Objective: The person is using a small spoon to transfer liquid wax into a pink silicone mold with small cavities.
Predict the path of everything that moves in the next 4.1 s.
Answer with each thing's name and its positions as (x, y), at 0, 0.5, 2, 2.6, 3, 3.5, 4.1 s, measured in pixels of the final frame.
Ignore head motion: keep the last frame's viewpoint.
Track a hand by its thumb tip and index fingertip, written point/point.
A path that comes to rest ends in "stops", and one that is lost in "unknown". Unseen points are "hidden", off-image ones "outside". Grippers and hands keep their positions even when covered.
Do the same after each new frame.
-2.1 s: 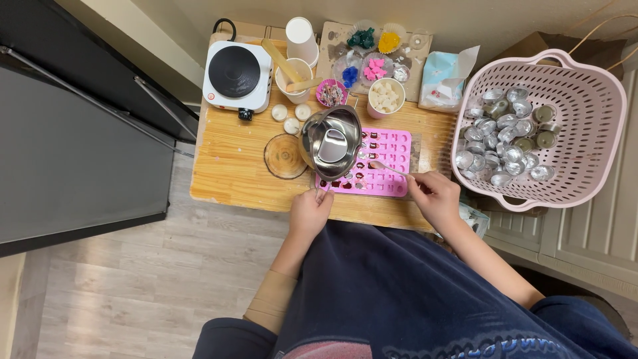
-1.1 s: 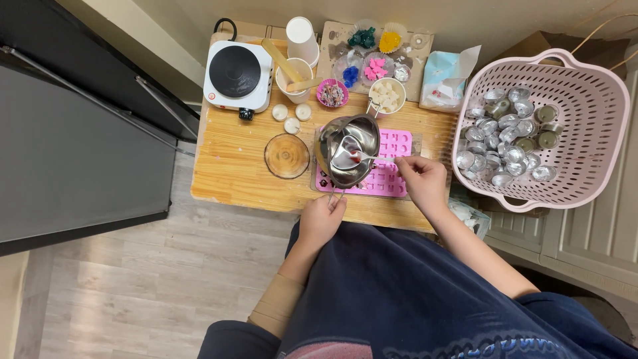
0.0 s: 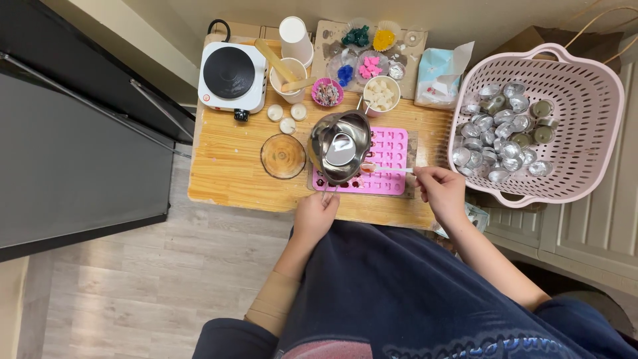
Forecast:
small clear plastic spoon: (388, 170) (392, 175) (386, 180) (392, 172) (383, 162) (368, 156) (370, 161)
right hand: (418, 170)/(413, 175) (417, 176)/(414, 182) (401, 189)/(403, 187) (411, 181)/(413, 179) (405, 170)/(408, 170) (392, 161)/(390, 163) (398, 164)/(394, 169)

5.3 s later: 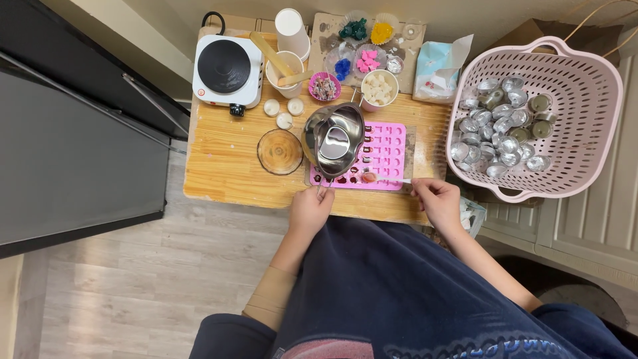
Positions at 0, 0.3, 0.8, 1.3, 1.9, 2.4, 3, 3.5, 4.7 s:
stainless steel melting pot: (334, 141) (334, 141) (335, 141) (335, 141) (337, 142) (339, 144) (336, 149) (336, 154) (350, 157)
small clear plastic spoon: (387, 179) (387, 179) (387, 180) (384, 183) (386, 186) (390, 184) (388, 172) (362, 172) (391, 174)
left hand: (332, 187)/(323, 203) (332, 188)/(324, 203) (332, 188)/(323, 204) (333, 188)/(324, 204) (335, 188)/(327, 203) (332, 191)/(323, 204) (322, 196)/(313, 206) (320, 200)/(308, 211) (343, 206)/(331, 219)
right hand: (415, 181)/(411, 185) (414, 182)/(410, 186) (408, 184)/(409, 183) (403, 189)/(404, 188) (399, 200)/(401, 196) (401, 200)/(403, 197) (407, 189)/(409, 186) (379, 187)/(380, 185) (420, 184)/(414, 187)

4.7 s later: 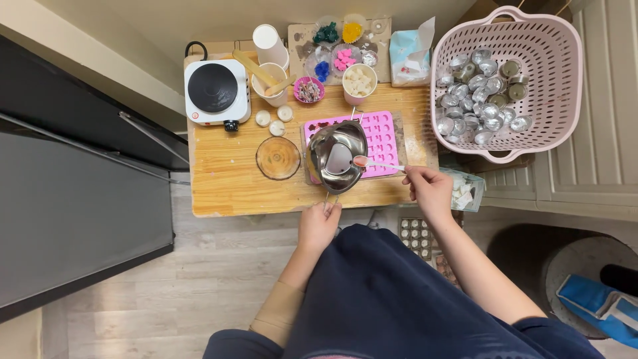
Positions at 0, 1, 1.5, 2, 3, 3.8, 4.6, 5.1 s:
small clear plastic spoon: (380, 165) (398, 170) (395, 171) (393, 172) (396, 167) (375, 156) (396, 172) (396, 171)
right hand: (409, 169)/(404, 173) (421, 173)/(417, 179) (416, 175)/(416, 176) (411, 180)/(412, 178) (414, 175)/(415, 175) (401, 160)/(397, 165) (418, 177)/(416, 180) (418, 177)/(416, 178)

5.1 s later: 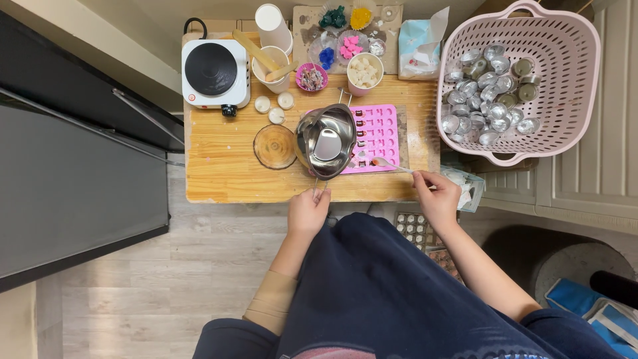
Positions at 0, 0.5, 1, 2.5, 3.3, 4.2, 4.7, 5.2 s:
stainless steel melting pot: (326, 142) (326, 142) (326, 141) (341, 145) (332, 143) stops
small clear plastic spoon: (394, 166) (389, 168) (382, 171) (366, 153) (391, 155) stops
left hand: (328, 189)/(320, 205) (329, 189)/(320, 205) (328, 189)/(320, 205) (340, 193)/(333, 208) (332, 190)/(325, 205) stops
right hand: (416, 174)/(414, 174) (411, 176)/(410, 176) (397, 183)/(397, 179) (392, 156)/(387, 159) (420, 159)/(414, 164) (413, 160)/(413, 161) (402, 169)/(404, 168) (404, 172)/(405, 168)

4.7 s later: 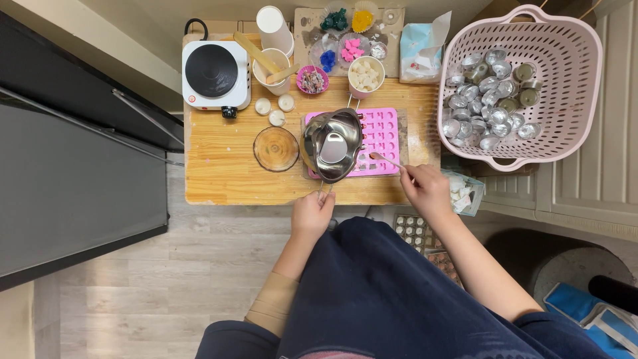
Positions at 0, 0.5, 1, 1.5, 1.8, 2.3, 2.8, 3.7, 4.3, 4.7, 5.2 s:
small clear plastic spoon: (389, 161) (390, 160) (371, 150) (374, 150) (392, 152) (393, 162) (389, 164) (389, 157) (365, 152) (367, 151) (382, 149)
right hand: (402, 171)/(404, 170) (404, 174)/(405, 171) (391, 161)/(392, 159) (398, 157)/(395, 160) (420, 159)/(414, 166) (412, 172)/(412, 172) (405, 179)/(404, 175) (414, 168)/(413, 168) (387, 158)/(384, 161) (394, 157)/(388, 159) (410, 157)/(404, 162)

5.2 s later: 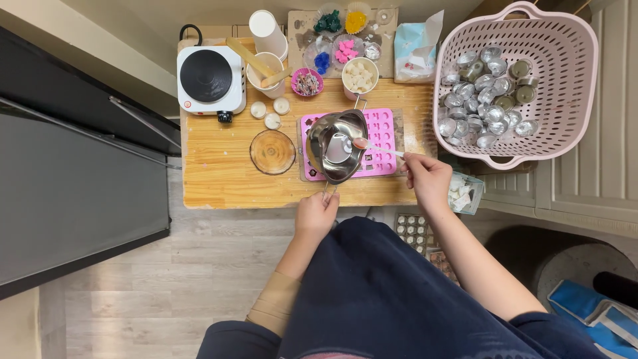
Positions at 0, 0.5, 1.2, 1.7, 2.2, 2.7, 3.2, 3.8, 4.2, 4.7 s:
small clear plastic spoon: (380, 149) (389, 153) (388, 152) (385, 151) (381, 153) (382, 154) (382, 144) (361, 150) (363, 149) (377, 143)
right hand: (407, 156)/(402, 161) (414, 160)/(409, 165) (411, 157)/(407, 162) (401, 159)/(403, 159) (395, 169)/(397, 164) (397, 169)/(398, 165) (408, 151)/(408, 149) (386, 151)/(383, 155) (390, 152)/(385, 154) (407, 148)/(401, 151)

